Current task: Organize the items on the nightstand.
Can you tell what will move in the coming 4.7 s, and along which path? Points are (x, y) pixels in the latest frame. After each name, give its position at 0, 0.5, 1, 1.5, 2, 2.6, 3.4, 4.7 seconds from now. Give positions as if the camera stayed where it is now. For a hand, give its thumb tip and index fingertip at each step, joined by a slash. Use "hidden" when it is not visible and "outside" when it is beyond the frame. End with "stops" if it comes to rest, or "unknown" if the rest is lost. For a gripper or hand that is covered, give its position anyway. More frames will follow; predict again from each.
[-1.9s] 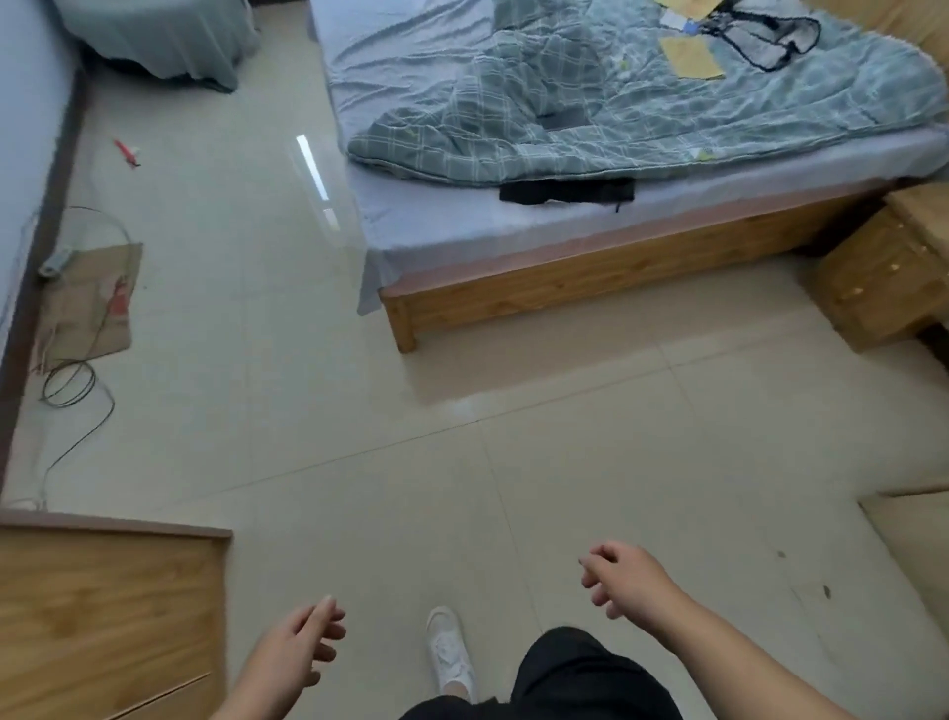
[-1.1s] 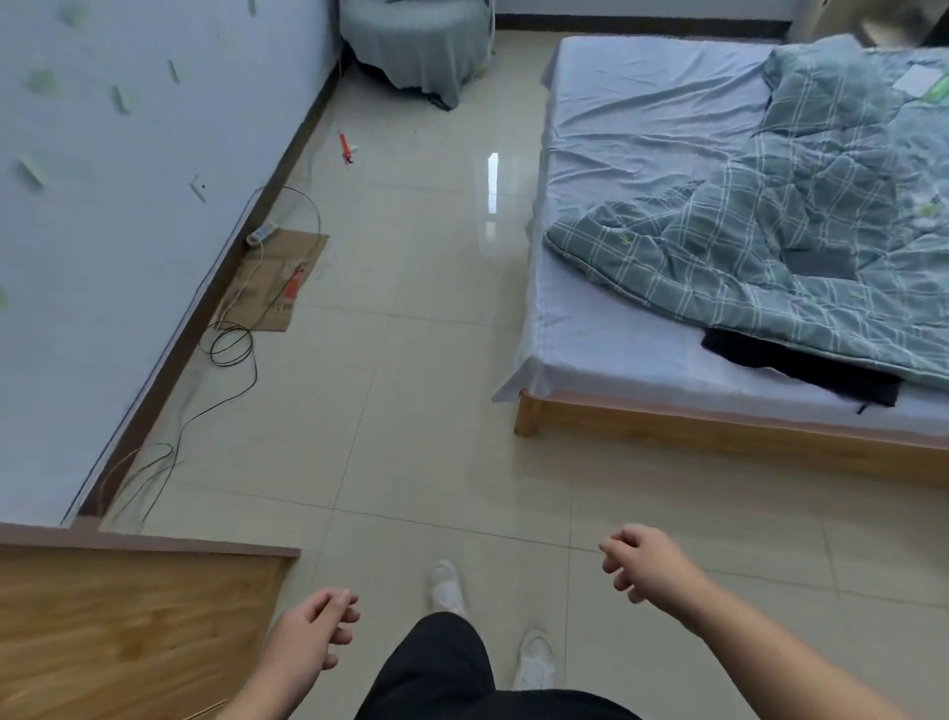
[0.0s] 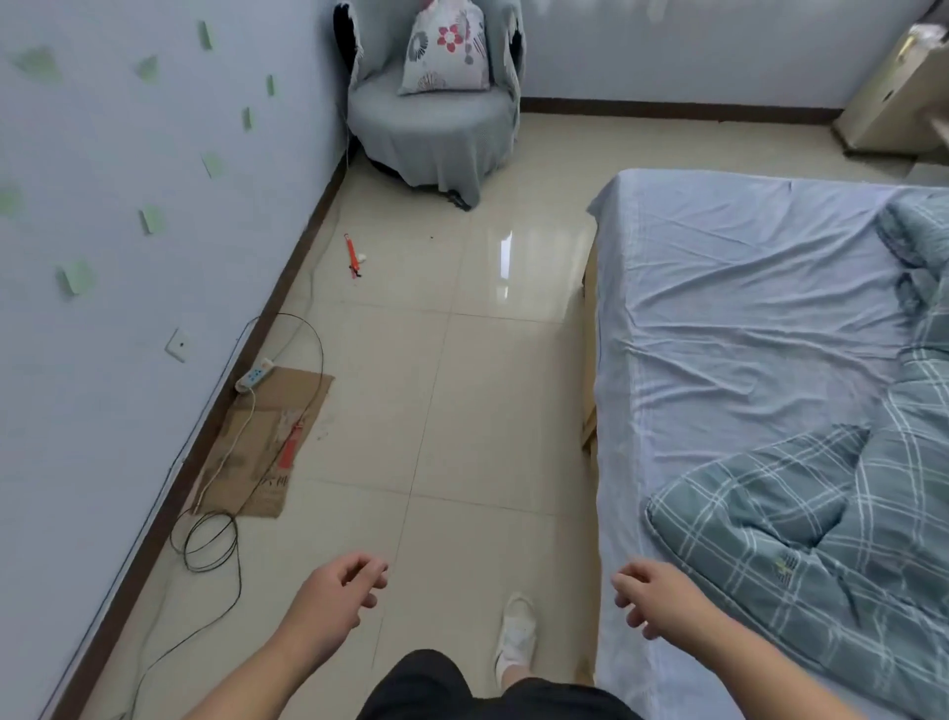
left hand: (378, 564)/(385, 580) (359, 375)/(365, 382) (419, 209)/(424, 215) (451, 154)/(457, 153) (490, 67)/(495, 67) (572, 29)/(576, 28) outside/(719, 0) outside
right hand: (619, 580)/(615, 596) (554, 324)/(547, 334) (583, 308)/(579, 315) (575, 138)/(571, 144) (584, 109)/(580, 114) (658, 71)/(653, 76) (717, 77)/(710, 78) outside

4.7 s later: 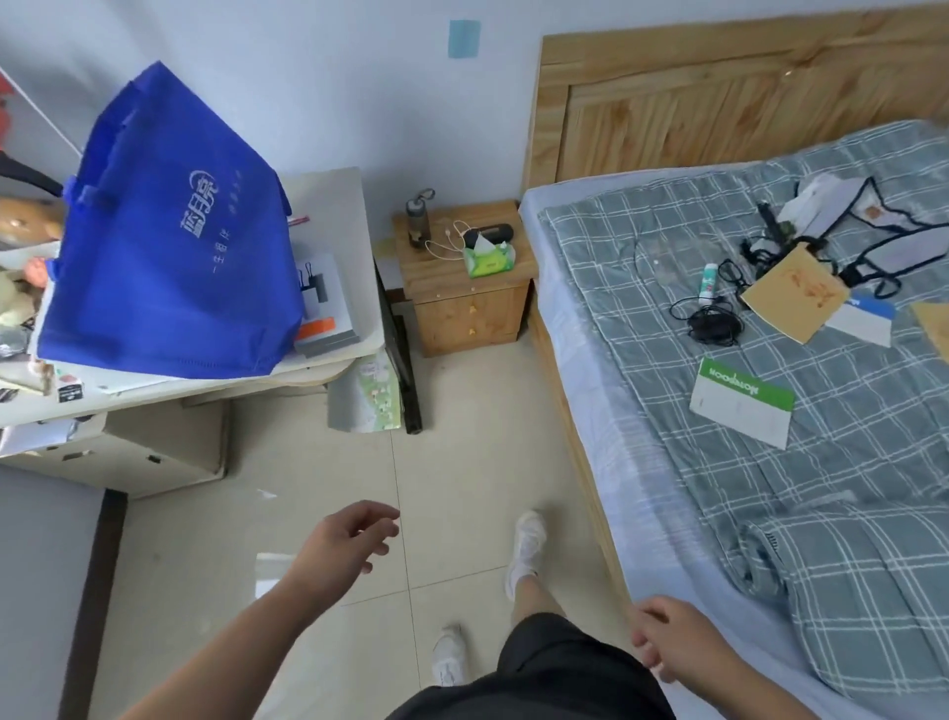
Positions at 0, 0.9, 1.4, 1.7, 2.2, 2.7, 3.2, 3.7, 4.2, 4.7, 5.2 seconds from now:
black glasses case: (488, 235) (488, 235) (488, 235) (488, 235) (488, 235) (490, 236) (488, 233) (476, 203) stops
green tissue pack: (489, 258) (489, 258) (489, 258) (489, 258) (489, 258) (488, 260) (488, 252) (493, 214) (495, 206) stops
left hand: (383, 528)/(396, 523) (415, 303)/(422, 302) (425, 233)/(431, 233) (443, 226)/(449, 225) (465, 245)/(468, 242) (481, 243)/(472, 227) (483, 241)/(472, 231) (481, 212)/(464, 218) (485, 207)/(467, 218) stops
right hand: (644, 629)/(637, 646) (556, 280)/(555, 291) (546, 265)/(546, 276) (525, 237)/(523, 243) (505, 242)/(504, 249) (499, 251)/(505, 258) (507, 244)/(505, 246) (508, 203)/(507, 204) (504, 191)/(503, 190) (504, 194)/(505, 189) (499, 202)/(510, 193)

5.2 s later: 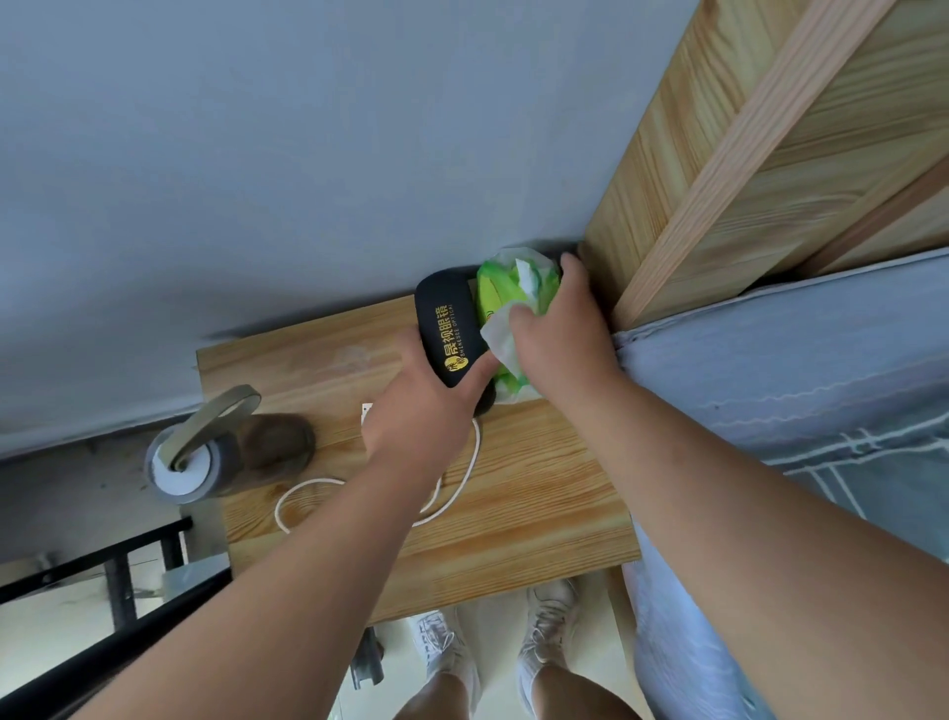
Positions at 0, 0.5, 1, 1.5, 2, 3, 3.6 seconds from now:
white USB cable: (430, 497) (430, 497) (430, 497) (430, 497) (358, 466) (340, 355) (353, 371)
gray water bottle with strap: (230, 454) (230, 454) (230, 454) (230, 454) (228, 458) (156, 422) (227, 389)
left hand: (494, 346)/(434, 341) (495, 355)/(439, 336) (478, 388)/(435, 335) (334, 535)/(330, 543) (298, 485)/(178, 436) (213, 420)/(135, 408) (295, 390)/(208, 361)
right hand: (523, 308)/(556, 256) (552, 344)/(556, 281) (535, 332)/(547, 270) (400, 500)/(417, 443) (373, 533)/(362, 460) (373, 383)/(383, 374) (357, 427)/(388, 373)

